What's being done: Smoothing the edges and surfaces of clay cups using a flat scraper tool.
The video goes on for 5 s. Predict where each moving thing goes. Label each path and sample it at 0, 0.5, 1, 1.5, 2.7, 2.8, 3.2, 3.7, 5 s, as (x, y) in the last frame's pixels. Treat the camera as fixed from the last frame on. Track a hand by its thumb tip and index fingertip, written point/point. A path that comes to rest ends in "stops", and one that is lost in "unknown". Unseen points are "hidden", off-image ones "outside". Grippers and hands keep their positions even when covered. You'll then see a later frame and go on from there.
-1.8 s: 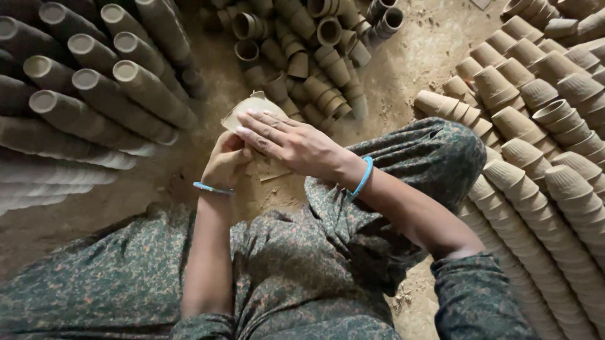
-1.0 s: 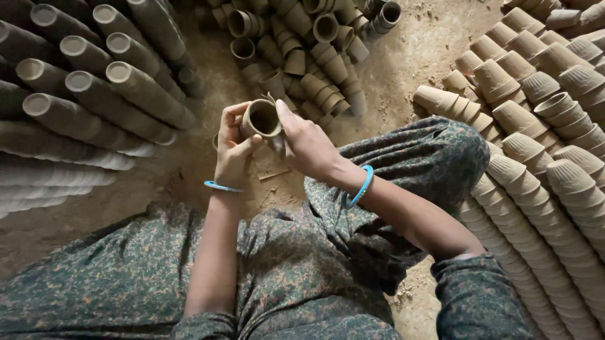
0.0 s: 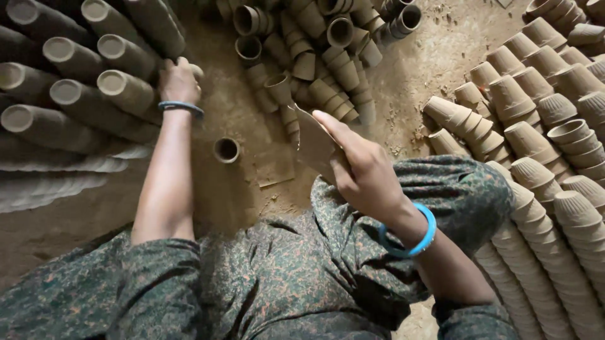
flat scraper card: (316, 144) (317, 117) (315, 125) (313, 138) (292, 190) (295, 186) (299, 215) hidden (332, 108)
small ribbed clay cup: (226, 150) (226, 150) (226, 150) (226, 148) (288, 142) (286, 136) (293, 160) (274, 135) (269, 163)
small ribbed clay cup: hidden hidden hidden (235, 150) (295, 168) (297, 160) (306, 195) (302, 161) (270, 180)
left hand: (192, 80)/(187, 69) (183, 59)/(184, 64) (243, 158)/(224, 112) (236, 153)/(217, 141) (298, 152)/(288, 127) (298, 140)/(280, 124) (304, 178)/(298, 110) (300, 136)/(273, 105) (280, 172)/(265, 142)
right hand: (336, 155)/(320, 111) (338, 135)/(321, 85) (339, 142)/(318, 94) (336, 137)/(315, 104) (282, 180)/(278, 155) (283, 173)/(283, 146) (303, 197)/(284, 148) (292, 176)/(293, 145) (341, 104)/(352, 70)

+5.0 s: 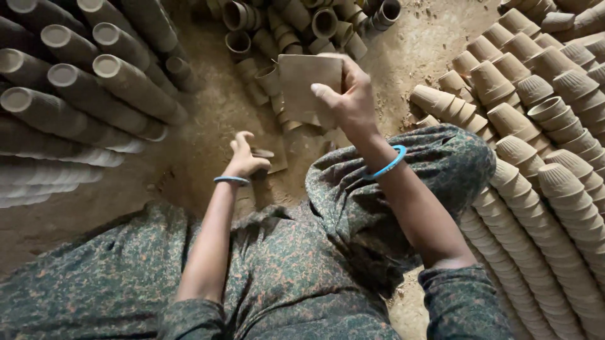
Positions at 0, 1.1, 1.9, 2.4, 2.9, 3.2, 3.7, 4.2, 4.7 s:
flat scraper card: (309, 89) (267, 135) (308, 114) (272, 140) (284, 132) (283, 147) (303, 160) (288, 144) (281, 145)
small ribbed clay cup: (257, 155) hidden (274, 135) (255, 143) (267, 127) (266, 134) (270, 141) (271, 142) (268, 134)
left hand: (268, 164)/(252, 135) (261, 128)/(278, 121) (256, 113)/(269, 117) (253, 118)/(267, 120) (244, 114)/(251, 126) (246, 114)/(252, 124) (252, 116)/(252, 122) (251, 114)/(251, 131) (249, 113)/(250, 123)
right hand: (317, 85)/(326, 51) (253, 170)/(240, 133) (304, 82)/(295, 69) (257, 178)/(245, 116) (264, 140)/(265, 116) (264, 155)/(267, 113) (274, 123)/(267, 124) (266, 154)/(265, 123) (265, 145)/(264, 117)

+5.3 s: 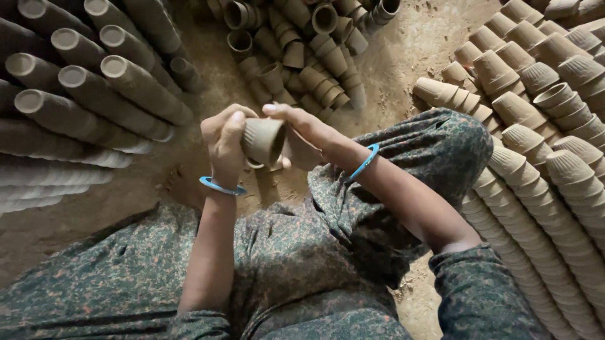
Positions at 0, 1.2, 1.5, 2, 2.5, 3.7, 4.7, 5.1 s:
flat scraper card: (302, 151) (294, 120) (281, 114) (275, 116) (280, 118) (330, 71) (311, 60) (310, 59)
small ribbed clay cup: (263, 141) (265, 94) (257, 91) (246, 95) (249, 95) (230, 96) hidden hidden
left hand: (241, 115)/(253, 121) (279, 117)/(256, 78) (273, 108)/(243, 76) (264, 112)/(233, 83) (264, 111)/(236, 81) (240, 101)/(220, 84) (169, 43)/(167, 49) (187, 70)/(177, 53)
right hand: (270, 106)/(258, 125) (295, 88)/(279, 74) (289, 99)/(282, 74) (283, 104)/(273, 83) (282, 111)/(276, 85) (362, 33)/(355, 17) (332, 29)/(334, 4) (336, 27)/(336, 1)

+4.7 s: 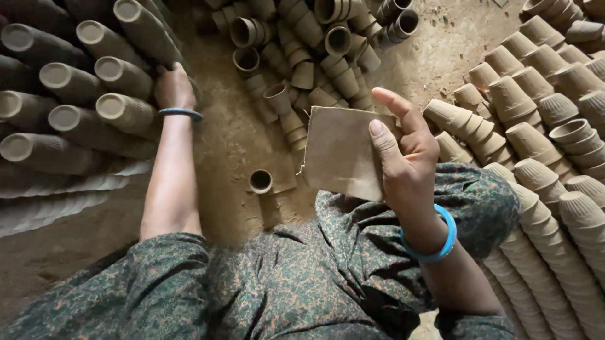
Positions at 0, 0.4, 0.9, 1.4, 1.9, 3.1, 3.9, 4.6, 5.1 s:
flat scraper card: (346, 153) (346, 153) (349, 133) (354, 149) (367, 164) (271, 231) (302, 180) (298, 242) (310, 208)
small ribbed clay cup: (261, 181) (261, 181) (261, 181) (263, 179) (266, 158) (251, 178) (293, 193) (278, 185) (288, 180)
left hand: (176, 66)/(172, 70) (196, 100)/(185, 82) (265, 212)/(268, 189) (261, 207)/(261, 189) (253, 162)/(256, 161) (259, 170)/(272, 173) (287, 187)/(296, 193) (272, 177)/(285, 181) (268, 187)/(279, 191)
right hand: (375, 125)/(378, 93) (380, 126)/(382, 93) (370, 139)/(389, 94) (379, 140)/(374, 126) (371, 138)/(379, 110) (266, 268)/(243, 242) (282, 187)/(283, 158) (271, 253)/(275, 203) (281, 220)/(285, 189)

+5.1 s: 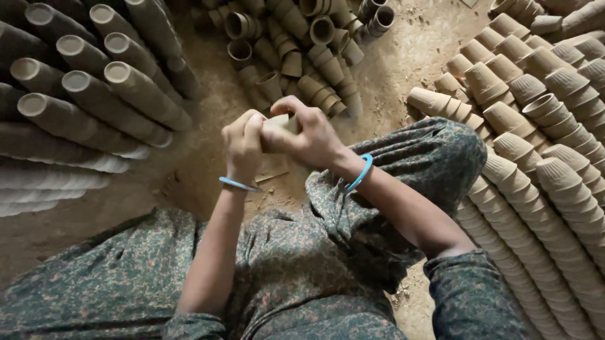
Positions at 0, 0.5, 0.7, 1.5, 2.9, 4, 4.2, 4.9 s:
flat scraper card: (292, 127) (308, 154) (292, 144) hidden (290, 160) (305, 108) (281, 141) (305, 108)
small ribbed clay cup: (276, 130) (276, 141) (273, 131) (279, 136) (246, 128) (293, 152) (269, 144) (267, 136)
left hand: (256, 114)/(266, 123) (262, 121)/(261, 127) (261, 119)/(264, 125) (264, 122)/(273, 134) (228, 102)/(237, 111) (279, 126)/(292, 135) (277, 123)/(292, 127) (253, 118)/(266, 118)
right hand: (266, 135)/(270, 113) (273, 118)/(268, 125) (265, 145)/(272, 118) (265, 143)/(277, 112) (279, 172)/(261, 108) (275, 109)/(306, 49) (259, 144)/(273, 74) (277, 116)/(296, 66)

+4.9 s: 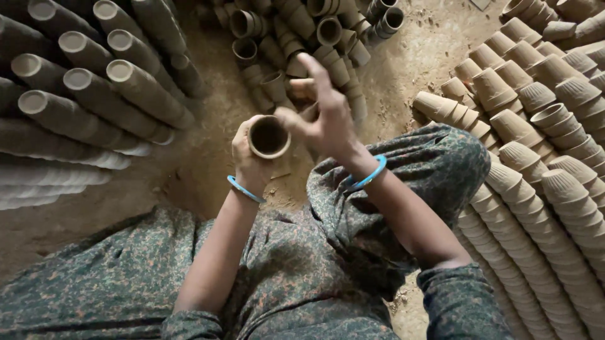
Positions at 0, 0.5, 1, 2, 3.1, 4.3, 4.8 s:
flat scraper card: (307, 111) (292, 111) (312, 139) (308, 204) (286, 162) (331, 114) (345, 123)
small ribbed clay cup: (268, 137) (291, 155) (258, 130) (202, 64) (177, 62) (166, 38) (166, 38)
left hand: (255, 119)/(268, 119) (271, 126)/(284, 140) (240, 115)/(250, 120) (204, 62)/(195, 54) (177, 73)/(168, 63) (277, 123)/(292, 120) (298, 119)/(309, 118)
right hand: (279, 119)/(299, 68) (267, 120)/(278, 81) (274, 159)/(246, 121) (265, 197)/(254, 150) (266, 172)/(253, 122) (275, 149)/(273, 82) (300, 142)/(297, 80)

